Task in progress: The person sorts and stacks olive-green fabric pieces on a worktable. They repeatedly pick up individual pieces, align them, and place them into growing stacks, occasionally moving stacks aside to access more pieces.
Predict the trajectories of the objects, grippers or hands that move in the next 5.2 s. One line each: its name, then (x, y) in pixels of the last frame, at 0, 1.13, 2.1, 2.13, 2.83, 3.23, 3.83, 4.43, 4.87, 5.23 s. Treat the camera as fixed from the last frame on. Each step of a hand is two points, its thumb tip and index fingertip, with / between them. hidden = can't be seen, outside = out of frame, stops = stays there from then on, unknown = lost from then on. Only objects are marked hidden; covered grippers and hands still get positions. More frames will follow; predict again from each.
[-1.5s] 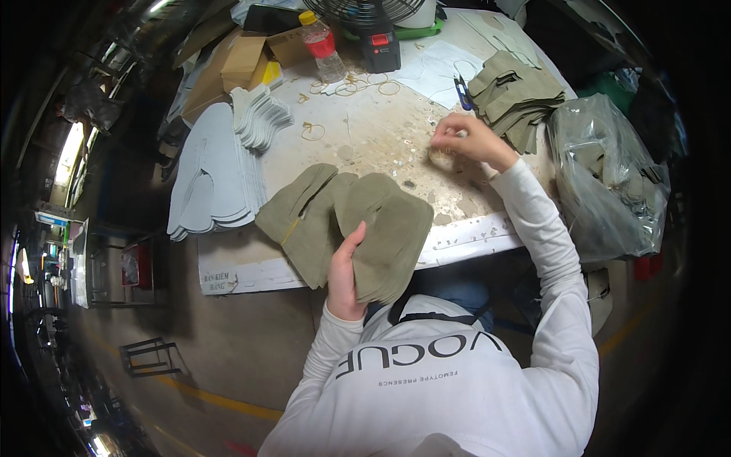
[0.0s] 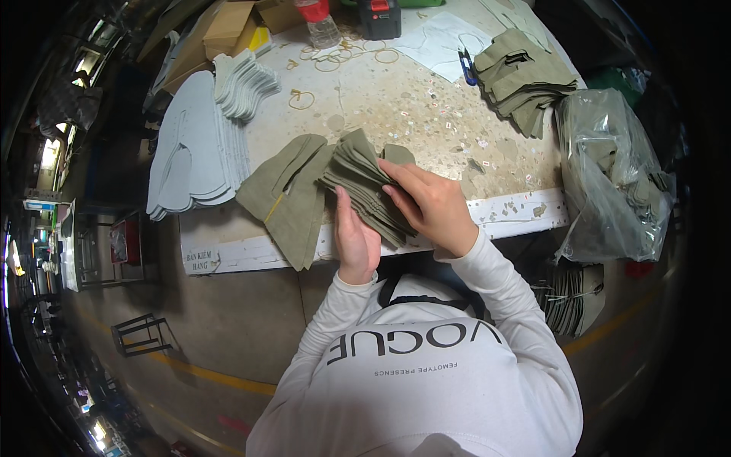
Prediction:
stack of short olive fabric pieces: hidden (316, 62) (318, 97) stops
stack of short olive fabric pieces: (368, 186) (344, 220) (316, 178) (320, 169) (385, 85) (364, 76) stops
stack of long olive fabric pieces: (287, 198) (287, 198) (287, 198) (287, 198) (287, 198) (293, 195) (313, 179) (340, 161) (340, 213) (276, 203)
yellow rubber band: (274, 208) (274, 208) (274, 208) (274, 208) (274, 208) (282, 198) (312, 193) hidden hidden hidden
left hand: (335, 187)/(357, 164) (321, 219)/(324, 188) (295, 170)/(298, 150) (300, 161)/(301, 143) (240, 202)/(233, 191) (273, 208)/(269, 211) (332, 194)/(293, 162) (350, 199)/(306, 144) (317, 213)/(329, 191) (242, 213)/(260, 178)
right hand: (387, 198)/(381, 165) (341, 68)/(330, 53) (362, 171)/(340, 117) (365, 174)/(337, 127) (404, 98)/(398, 75) (392, 91)/(396, 78) (341, 193)/(333, 180) (349, 185)/(344, 187) (398, 137)/(401, 142) (398, 110)/(400, 108)

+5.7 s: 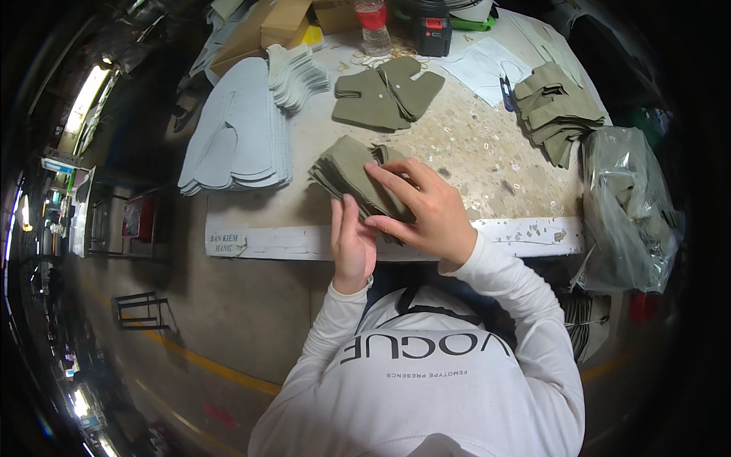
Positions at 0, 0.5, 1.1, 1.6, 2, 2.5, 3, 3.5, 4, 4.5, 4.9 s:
stack of long olive fabric pieces: (356, 178) (372, 178) (375, 186) (371, 191) (309, 219) (345, 234) (342, 223) (358, 223) (354, 233) (207, 283) (205, 295)
stack of long olive fabric pieces: hidden hidden hidden hidden (450, 167) (374, 203) (380, 221) (392, 218) (432, 209) (394, 181) (334, 197)
left hand: (340, 196)/(350, 170) (359, 198)/(362, 177) (349, 198)/(358, 176) (388, 204)/(369, 175) (271, 223)/(289, 189) (349, 223)/(345, 205) (360, 226)/(355, 212) (373, 230)/(369, 208) (339, 247)/(345, 196) (181, 306)/(185, 267) (181, 313)/(183, 279)
right hand: (378, 212)/(374, 169) (390, 213)/(393, 173) (403, 211)/(396, 177) (410, 199)/(411, 157) (469, 159)/(455, 127) (397, 229)/(377, 176) (382, 252)/(374, 193) (393, 250)/(394, 193) (453, 214)/(441, 164) (415, 163)/(396, 128) (363, 203)/(359, 158)

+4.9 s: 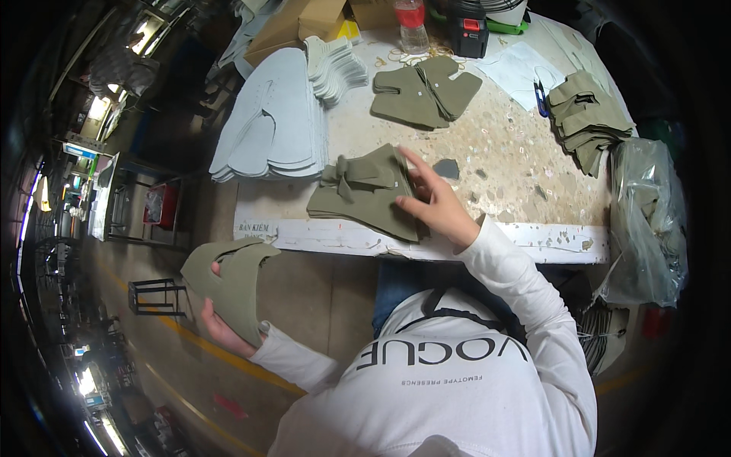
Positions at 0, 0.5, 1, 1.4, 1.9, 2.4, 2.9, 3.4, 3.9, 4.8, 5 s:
stack of long olive fabric pieces: (231, 283) (213, 295) (215, 293) (217, 306) (233, 288) (398, 153) (397, 171) (393, 162) stops
stack of long olive fabric pieces: (371, 192) (408, 222) (387, 224) (337, 221) (327, 212) stops
long slotted olive fabric piece: hidden hidden hidden hidden hidden hidden hidden hidden (331, 220) (385, 136) (455, 203)
long slotted olive fabric piece: hidden hidden hidden hidden hidden hidden hidden hidden (388, 169) (582, 132) (537, 184)
left hand: (205, 301)/(209, 267) (192, 312)/(194, 282) (193, 309)/(196, 280) (196, 317)/(200, 286) (208, 299)/(215, 262) (377, 159)/(381, 128) (335, 234)/(333, 213) (355, 268)/(346, 235) (336, 256)/(335, 238) (414, 183)/(419, 170) (486, 236)/(490, 227)
right hand: (400, 200)/(397, 154) (447, 225)/(430, 185) (417, 238)/(379, 174) (381, 238)/(365, 198) (362, 218)/(353, 178) (434, 237)/(425, 224) (440, 188)/(421, 173) (396, 217)/(379, 199) (397, 212)/(385, 197) (606, 143)/(602, 132) (550, 223)/(550, 214)

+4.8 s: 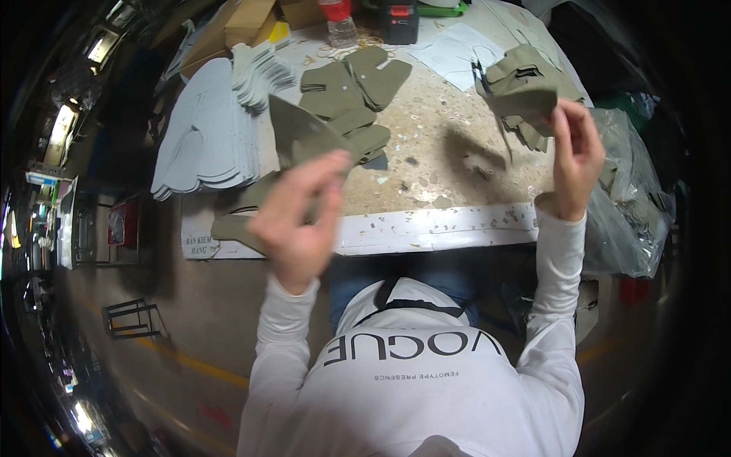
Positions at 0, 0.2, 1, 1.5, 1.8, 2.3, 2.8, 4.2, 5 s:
long slotted olive fabric piece: (303, 137) (388, 194) (389, 194) (377, 187) (377, 187) (434, 208) (515, 150) (465, 196) (465, 196)
long slotted olive fabric piece: (520, 105) (477, 165) (461, 195) (465, 208) (386, 158) (394, 170) (419, 195) (406, 192) (406, 192)
left hand: (329, 181)/(332, 168) (423, 224)/(426, 214) (430, 259)/(434, 246) (455, 195)/(460, 172) (374, 155)/(365, 122) (370, 182)/(356, 147) (394, 228)/(370, 184) (312, 88)/(294, 80) (314, 105)/(300, 97)
right hand: (548, 114)/(544, 103) (493, 203)/(492, 195) (458, 259)/(459, 240) (473, 247)/(467, 235) (460, 211)/(464, 176) (450, 215)/(443, 178) (530, 166)/(542, 124) (445, 83)/(445, 70) (396, 74)/(397, 54)

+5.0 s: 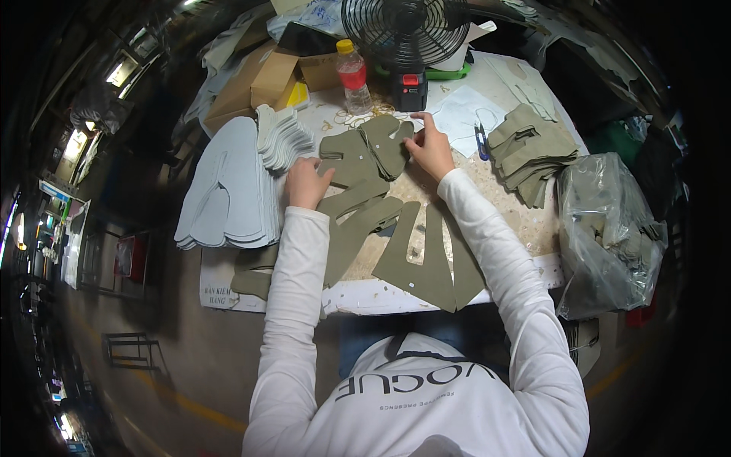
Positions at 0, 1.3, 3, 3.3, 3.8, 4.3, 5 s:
long slotted olive fabric piece: (466, 260) (466, 260) (469, 255) (470, 241) (475, 253) (472, 263) (503, 252)
long slotted olive fabric piece: (416, 263) (416, 263) (419, 247) (408, 251) (412, 250) (408, 261) (435, 271)
short notched olive fabric piece: (346, 160) (258, 290) (432, 285) (448, 279) (423, 270) (408, 274) (435, 275)
short notched olive fabric piece: (391, 139) (467, 263) (467, 272) (473, 261) (475, 267) (475, 268) (510, 254)
left hand: (331, 170)/(317, 161) (238, 277)/(241, 260) (417, 270)/(402, 230) (426, 298)/(430, 274) (457, 289)/(459, 267) (384, 284)/(369, 268) (428, 240)/(425, 226)
right hand: (406, 141)/(407, 122) (486, 271)/(473, 243) (493, 254)/(487, 236) (486, 268)/(481, 259) (500, 248)/(500, 235) (497, 257)/(512, 233) (529, 254)/(535, 233)

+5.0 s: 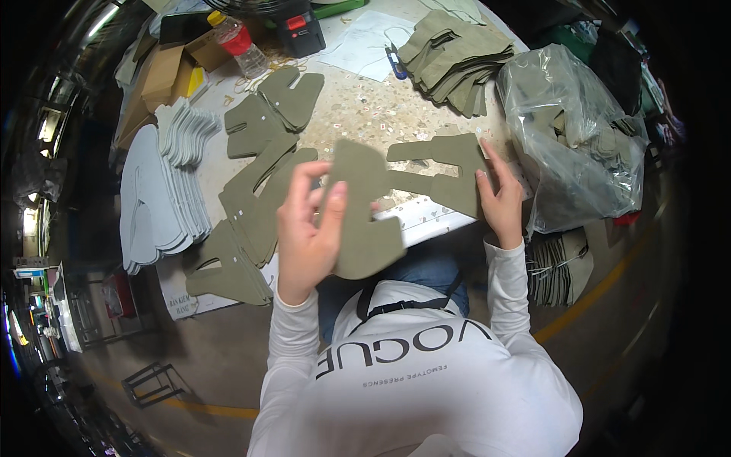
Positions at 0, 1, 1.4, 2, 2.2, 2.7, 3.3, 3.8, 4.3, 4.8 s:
long slotted olive fabric piece: (450, 174) (394, 194) (398, 203) (416, 190) (417, 189) (421, 188) (506, 150) (358, 204) (350, 218) (252, 170)
long slotted olive fabric piece: (363, 217) (325, 232) (334, 234) (298, 247) (399, 205) (349, 212) (350, 219) (325, 230) (334, 232) (248, 189)
short notched olive fabric piece: (361, 223) (321, 238) (330, 237) (295, 253) (394, 207) (344, 215) (342, 223) hidden hidden hidden
short notched olive fabric piece: (459, 174) (397, 193) (403, 200) hidden hidden hidden hidden hidden hidden hidden
left hand: (339, 187)/(334, 171) (307, 266)/(300, 248) (316, 240)/(314, 212) (281, 256)/(279, 201) (366, 229)/(377, 167) (334, 226)/(327, 186) (322, 239)/(317, 206) (328, 239)/(321, 206) (331, 237)/(322, 207) (234, 178)/(252, 125)
right hand: (482, 170)/(483, 145) (426, 189)/(407, 146) (423, 196)/(407, 169) (463, 206)/(463, 183) (459, 219)/(459, 191) (457, 194)/(453, 165) (522, 150)/(504, 109) (346, 237)/(330, 204) (360, 202)/(343, 186) (417, 151)/(404, 139)

